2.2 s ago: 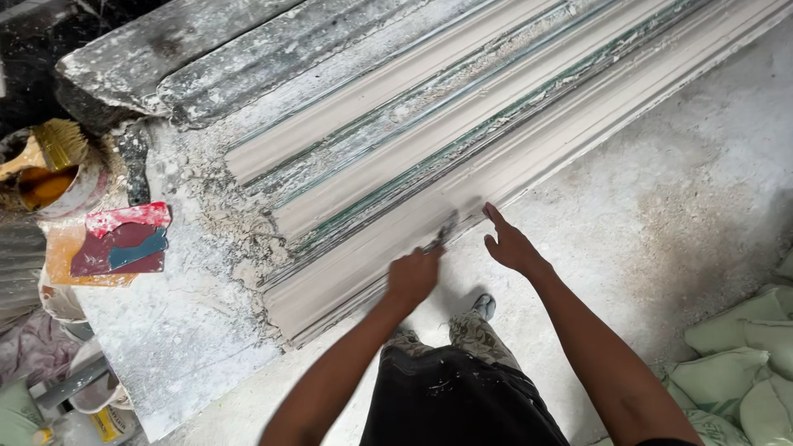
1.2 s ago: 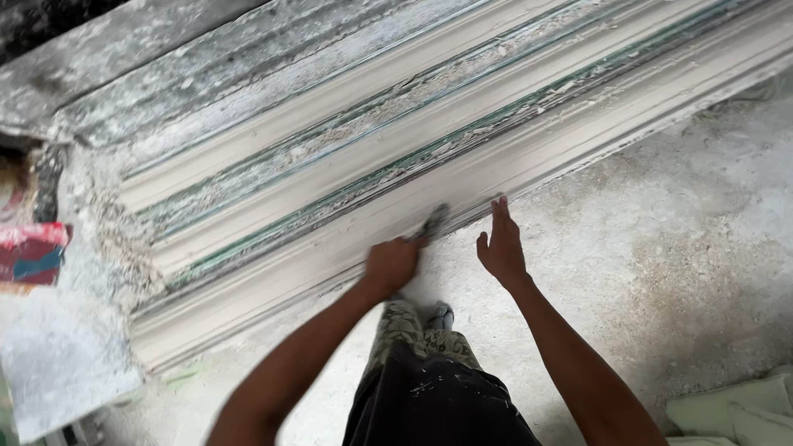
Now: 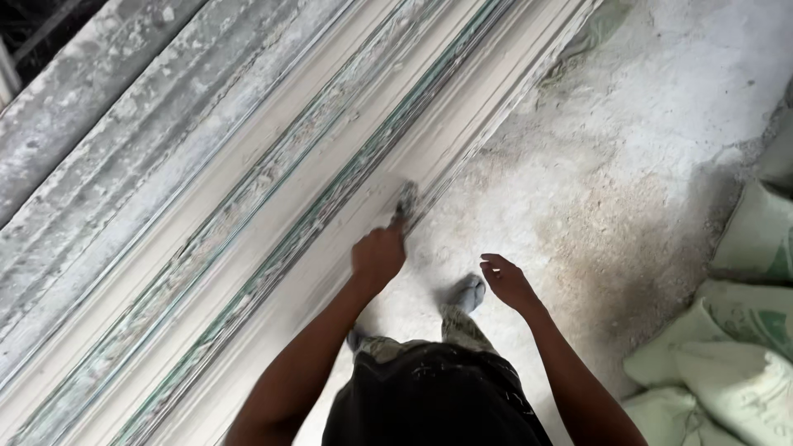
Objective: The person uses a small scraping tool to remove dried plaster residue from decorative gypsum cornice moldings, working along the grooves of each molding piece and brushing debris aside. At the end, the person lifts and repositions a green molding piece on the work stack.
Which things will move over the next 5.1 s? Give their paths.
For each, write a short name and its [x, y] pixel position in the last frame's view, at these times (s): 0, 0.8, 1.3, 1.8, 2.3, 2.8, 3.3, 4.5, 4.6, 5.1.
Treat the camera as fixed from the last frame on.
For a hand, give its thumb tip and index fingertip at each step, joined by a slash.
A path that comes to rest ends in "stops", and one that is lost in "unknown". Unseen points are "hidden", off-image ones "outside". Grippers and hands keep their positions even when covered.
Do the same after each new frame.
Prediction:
small metal scraper with purple handle: [400, 213] [497, 108] [529, 78] [536, 63] [547, 44] [554, 40] [542, 54] [556, 42] [569, 33] [565, 35]
left hand: [396, 238]/[398, 227] [492, 128]/[496, 120] [526, 102]/[529, 94] [538, 80]/[534, 87] [543, 61]/[542, 57] [548, 61]/[547, 52] [543, 72]/[549, 55] [559, 63]/[559, 56] [562, 55]/[562, 54] [567, 51]/[570, 46]
right hand: [480, 265]/[479, 254] [536, 157]/[530, 149] [573, 105]/[568, 95] [589, 43]/[590, 20] [590, 22]/outside [594, 21]/outside [603, 12]/outside [616, 2]/outside stops

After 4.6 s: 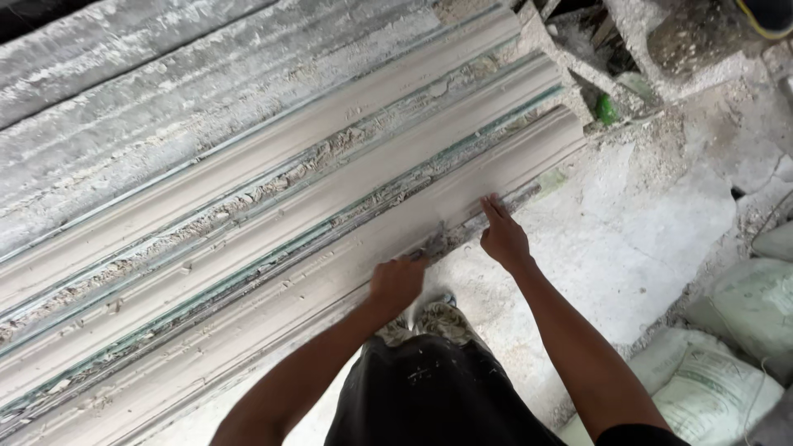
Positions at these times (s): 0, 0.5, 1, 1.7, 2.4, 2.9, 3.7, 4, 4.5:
small metal scraper with purple handle: [425, 253] [426, 249] [457, 226] [469, 217] [537, 181] [545, 176] [374, 345] [344, 426] outside
left hand: [408, 275]/[414, 269] [418, 269]/[429, 260] [439, 255]/[435, 259] [461, 238]/[467, 228] [537, 203]/[541, 194] [549, 203]/[548, 196] [391, 360]/[365, 355] [357, 428]/[345, 432] outside
right hand: [492, 229]/[484, 196] [491, 230]/[482, 196] [483, 227]/[480, 194] [558, 187]/[559, 165] [567, 169]/[572, 148] [545, 207]/[536, 194] [479, 259]/[488, 265] [416, 284]/[422, 284] [267, 436]/[289, 415]

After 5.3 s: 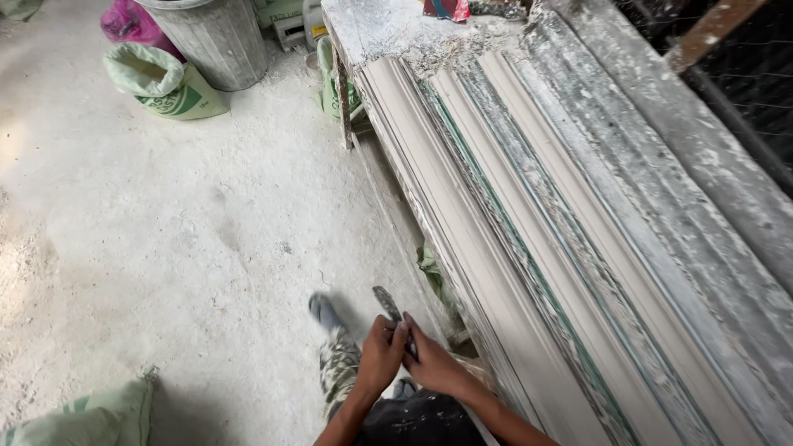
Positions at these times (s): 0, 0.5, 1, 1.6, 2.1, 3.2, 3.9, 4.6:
small metal scraper with purple handle: [394, 316] [381, 191] [420, 132] [425, 139] [421, 111] [301, 109] [362, 106] [361, 115]
left hand: [403, 327]/[394, 337] [381, 191]/[372, 206] [401, 122]/[404, 98] [415, 135]/[419, 131] [376, 97]/[383, 90] [307, 104]/[300, 121] [339, 117]/[353, 104] [340, 116]/[351, 116]
right hand: [397, 354]/[405, 316] [376, 217]/[391, 199] [412, 137]/[423, 124] [422, 140]/[429, 134] [424, 120]/[417, 126] [381, 99]/[386, 107] [386, 107]/[388, 115] [387, 100]/[381, 109]

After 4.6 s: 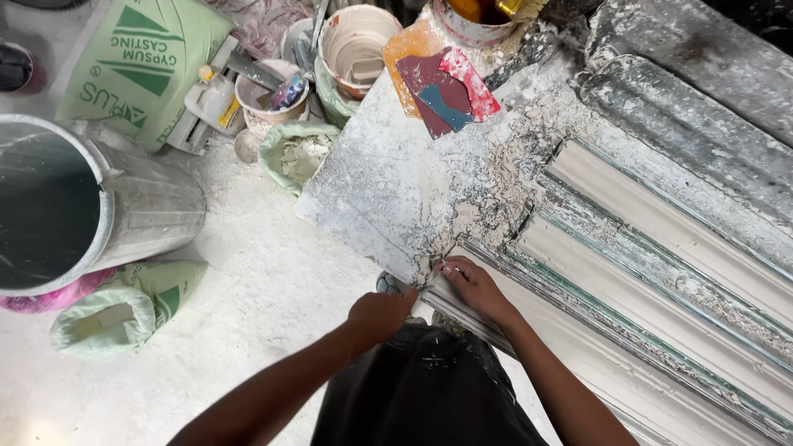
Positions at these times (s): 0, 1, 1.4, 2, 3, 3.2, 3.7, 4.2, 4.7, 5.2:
small metal scraper with purple handle: [419, 287] [424, 288] [426, 277] [432, 267] [433, 275] [442, 272] [425, 279] [442, 270] stops
left hand: [402, 311]/[407, 295] [412, 309]/[415, 294] [418, 303]/[419, 292] [424, 288]/[423, 276] [419, 289]/[424, 278] [431, 275]/[430, 272] [420, 290]/[419, 283] [430, 284]/[431, 278] [423, 289]/[421, 284] [425, 289]/[425, 285]
right hand: [448, 268]/[437, 270] [451, 263]/[445, 269] [451, 261]/[437, 254] [458, 256]/[442, 254] [460, 276]/[462, 272] [452, 272]/[461, 271] [454, 263]/[460, 261] stops

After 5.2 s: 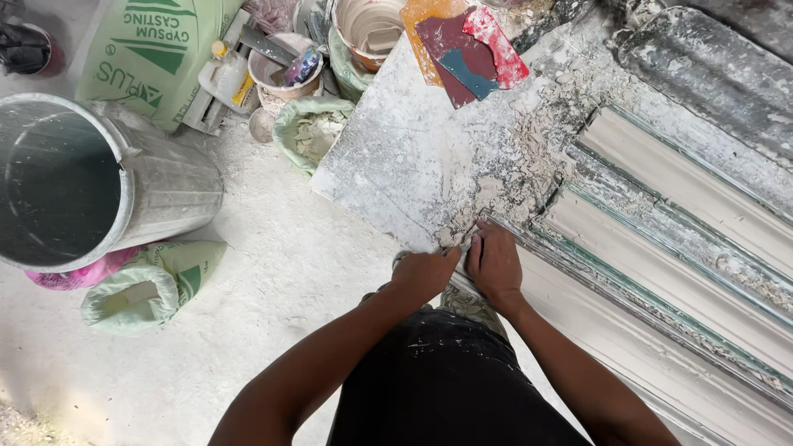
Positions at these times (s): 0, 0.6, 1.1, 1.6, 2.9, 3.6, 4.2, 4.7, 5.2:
small metal scraper with purple handle: [457, 250] [454, 246] [465, 247] [443, 237] [468, 226] [455, 212] [449, 260] [455, 258] [444, 258]
left hand: [445, 266]/[445, 261] [442, 262]/[441, 255] [455, 270]/[455, 260] [445, 250]/[438, 243] [460, 237]/[457, 230] [443, 231]/[449, 208] [433, 269]/[433, 262] [438, 274]/[445, 264] [437, 271]/[431, 260]
right hand: [476, 238]/[478, 233] [477, 236]/[482, 232] [479, 236]/[479, 232] [474, 241]/[481, 242] [474, 249]/[479, 248] [481, 242]/[488, 247] stops

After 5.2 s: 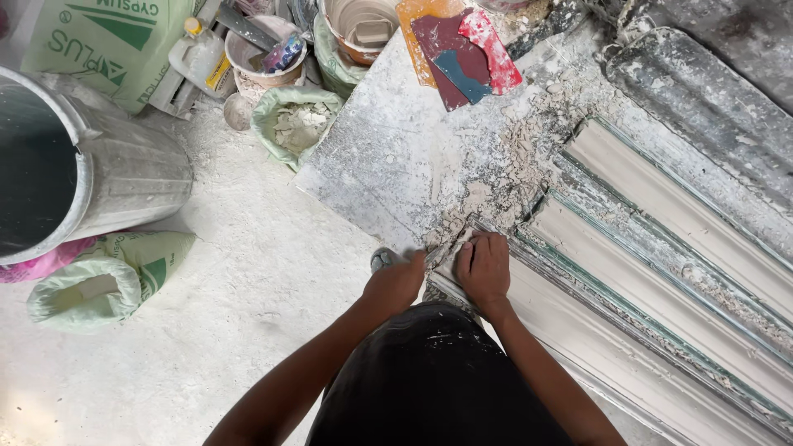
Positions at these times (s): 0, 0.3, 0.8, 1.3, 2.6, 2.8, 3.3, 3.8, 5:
small metal scraper with purple handle: [428, 259] [425, 266] [434, 259] [443, 241] [439, 256] [437, 262] [442, 255] [437, 237] [450, 236]
left hand: [421, 273]/[415, 261] [416, 285]/[415, 268] [421, 267]/[424, 259] [426, 256]/[437, 242] [422, 267]/[426, 256] [421, 278]/[421, 269] [435, 271]/[434, 267] [425, 250]/[428, 238] [437, 248]/[437, 239]
right hand: [467, 244]/[472, 246] [467, 246]/[472, 246] [465, 248]/[470, 244] [469, 244]/[473, 241] [467, 261]/[471, 244] [466, 258]/[472, 243] [469, 248]/[471, 240] [462, 247]/[470, 244] [452, 258]/[461, 255]

